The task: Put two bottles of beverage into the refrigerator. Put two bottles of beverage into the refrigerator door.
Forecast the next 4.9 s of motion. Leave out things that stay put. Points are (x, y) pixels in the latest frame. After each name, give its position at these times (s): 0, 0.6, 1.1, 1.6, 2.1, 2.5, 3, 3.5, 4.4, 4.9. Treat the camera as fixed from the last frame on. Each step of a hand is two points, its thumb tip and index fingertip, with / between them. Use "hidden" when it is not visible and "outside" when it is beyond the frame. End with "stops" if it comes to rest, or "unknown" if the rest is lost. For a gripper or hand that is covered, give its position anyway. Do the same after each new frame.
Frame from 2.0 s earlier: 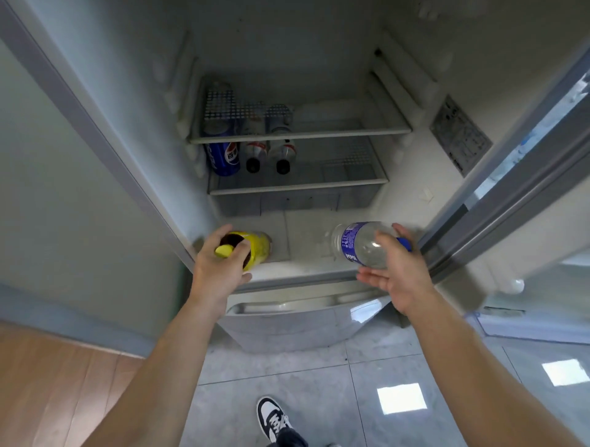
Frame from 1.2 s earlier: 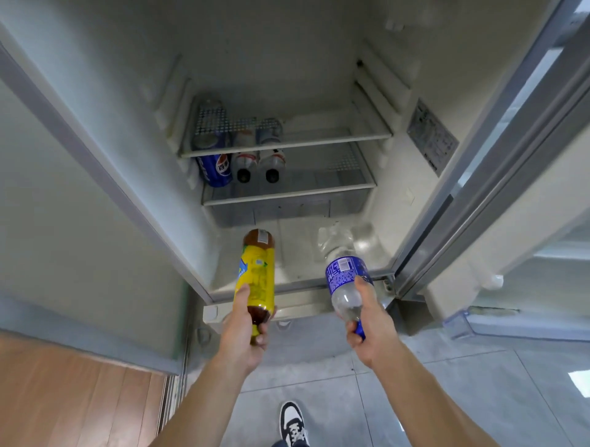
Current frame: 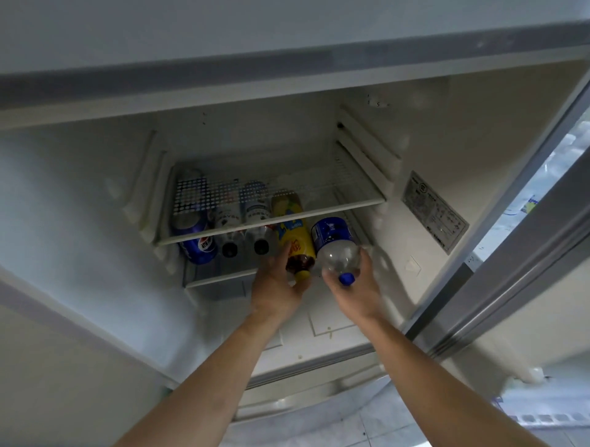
yellow-label iced tea bottle: (293, 232) (286, 207) (287, 214) (287, 214) hidden hidden hidden hidden hidden hidden
clear bottle with blue label and cap: (333, 240) (321, 212) (317, 216) (317, 216) (317, 216) hidden hidden hidden hidden hidden
left hand: (311, 274)/(286, 239) (296, 247)/(298, 214) (305, 278)/(304, 252) (364, 331)/(355, 347) outside outside outside outside outside outside
right hand: (324, 269)/(360, 246) (324, 243)/(345, 214) (325, 264)/(332, 245) (397, 345)/(407, 373) outside outside outside outside outside outside

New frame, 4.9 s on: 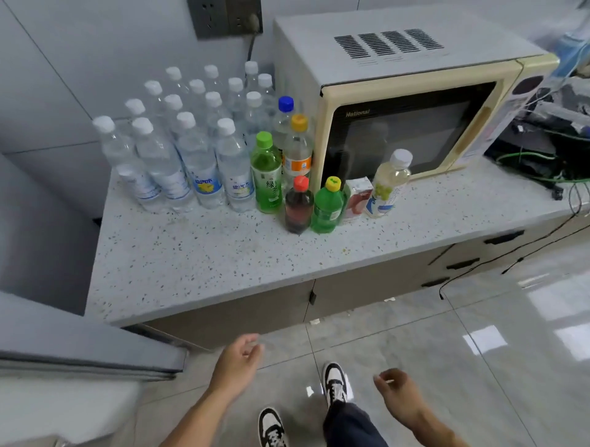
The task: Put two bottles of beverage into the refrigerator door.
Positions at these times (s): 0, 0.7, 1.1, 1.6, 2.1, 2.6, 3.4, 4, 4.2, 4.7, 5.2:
small red-capped cola bottle: (299, 206) (302, 205) (286, 214) (268, 230) (262, 253) (235, 361) outside outside outside outside outside
small green soda bottle with yellow cap: (327, 206) (324, 204) (320, 216) (315, 222) (326, 240) (311, 317) outside outside outside outside outside
left hand: (261, 345)/(259, 338) (306, 202)/(301, 174) (294, 201)/(288, 194) (291, 229)/(267, 205) (284, 256)/(262, 243) (261, 381)/(236, 346) outside outside outside outside outside
right hand: (374, 379)/(378, 385) (322, 202)/(324, 172) (317, 209)/(320, 195) (306, 237)/(320, 203) (308, 254)/(324, 233) (291, 344)/(308, 317) outside outside outside outside outside

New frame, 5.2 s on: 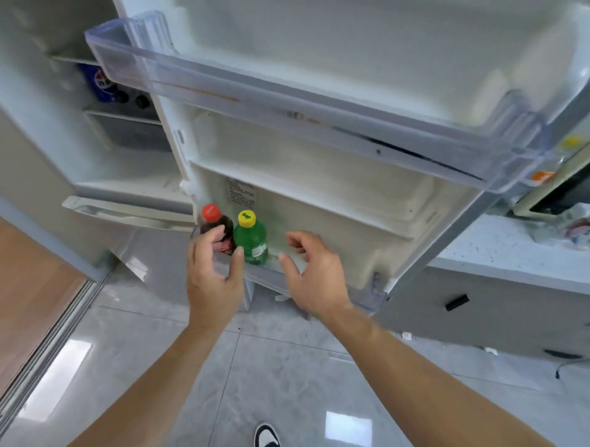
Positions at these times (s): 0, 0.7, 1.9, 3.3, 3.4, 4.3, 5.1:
small white and red drink carton: (558, 229) (558, 229) (555, 226) (398, 396) (367, 421) (280, 238) (294, 248)
pale yellow drink bottle with white cap: (581, 232) (581, 232) outside (456, 325) (440, 333) (333, 254) (329, 253)
left hand: (236, 251)/(221, 229) (564, 370)/(572, 350) outside/(557, 210) (452, 401)/(408, 408) (426, 425)/(373, 428) (313, 249)/(285, 226) (309, 264)/(286, 237)
right hand: (282, 256)/(287, 236) outside outside (487, 372)/(491, 322) (464, 390)/(472, 333) (315, 273)/(344, 238) (302, 261)/(334, 237)

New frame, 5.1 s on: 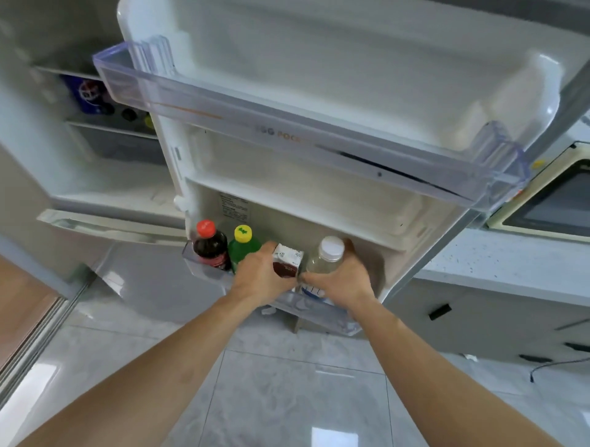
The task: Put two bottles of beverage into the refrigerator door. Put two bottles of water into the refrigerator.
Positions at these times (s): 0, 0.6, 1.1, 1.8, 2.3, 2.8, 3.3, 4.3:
small white and red drink carton: (287, 263) (286, 275) (289, 276) (284, 267) stops
pale yellow drink bottle with white cap: (322, 267) (325, 275) (324, 278) (331, 279) stops
left hand: (303, 279)/(280, 253) (282, 272)/(289, 250) (279, 272)/(285, 258) (324, 308)/(314, 271) (484, 353)/(451, 313) (483, 266)/(460, 238) (462, 182)/(439, 163) (456, 163)/(449, 152)
right hand: (297, 276)/(327, 252) (306, 281)/(333, 256) (312, 282)/(340, 250) (384, 330)/(397, 298) (520, 382)/(531, 356) (524, 282)/(533, 262) (484, 190)/(492, 172) (467, 162)/(467, 153)

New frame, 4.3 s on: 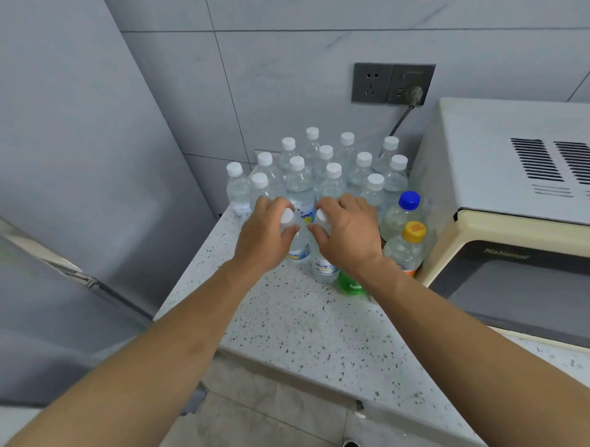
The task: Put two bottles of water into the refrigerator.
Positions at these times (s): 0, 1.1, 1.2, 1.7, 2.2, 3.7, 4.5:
water bottle with blue and yellow label: (295, 240) (264, 286) (263, 286) (263, 286) (254, 314) outside outside
water bottle with pale blue label: (324, 251) (327, 289) (327, 287) (329, 285) (334, 313) outside outside
left hand: (298, 226)/(289, 210) (274, 307)/(245, 270) (273, 315)/(249, 280) (278, 316)/(255, 279) (262, 337)/(250, 310) outside outside
right hand: (313, 225)/(323, 210) (295, 307)/(328, 273) (295, 311)/(329, 274) (294, 308)/(326, 280) (295, 337)/(326, 307) outside outside

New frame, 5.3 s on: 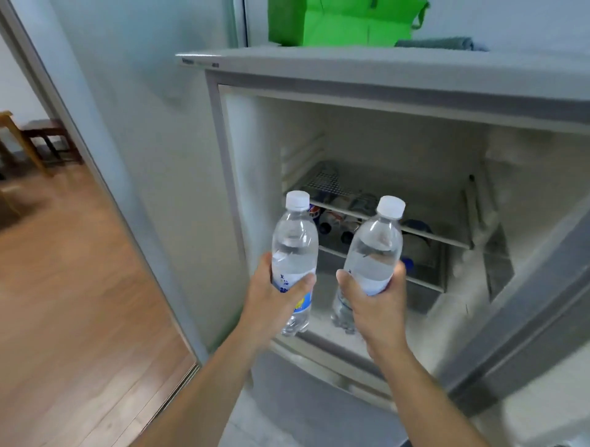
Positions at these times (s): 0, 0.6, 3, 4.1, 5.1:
water bottle with blue and yellow label: (295, 262) (306, 158) (326, 133) (318, 132) (307, 136)
water bottle with pale blue label: (370, 263) (362, 168) (356, 132) (354, 135) (327, 139)
left hand: (314, 277)/(298, 257) (324, 182)/(315, 161) (337, 159)/(322, 147) (338, 173)/(339, 172) (311, 269)/(300, 295)
right hand: (338, 272)/(370, 258) (348, 177)/(375, 167) (350, 157)/(369, 143) (356, 160)/(367, 154) (363, 268)/(352, 288)

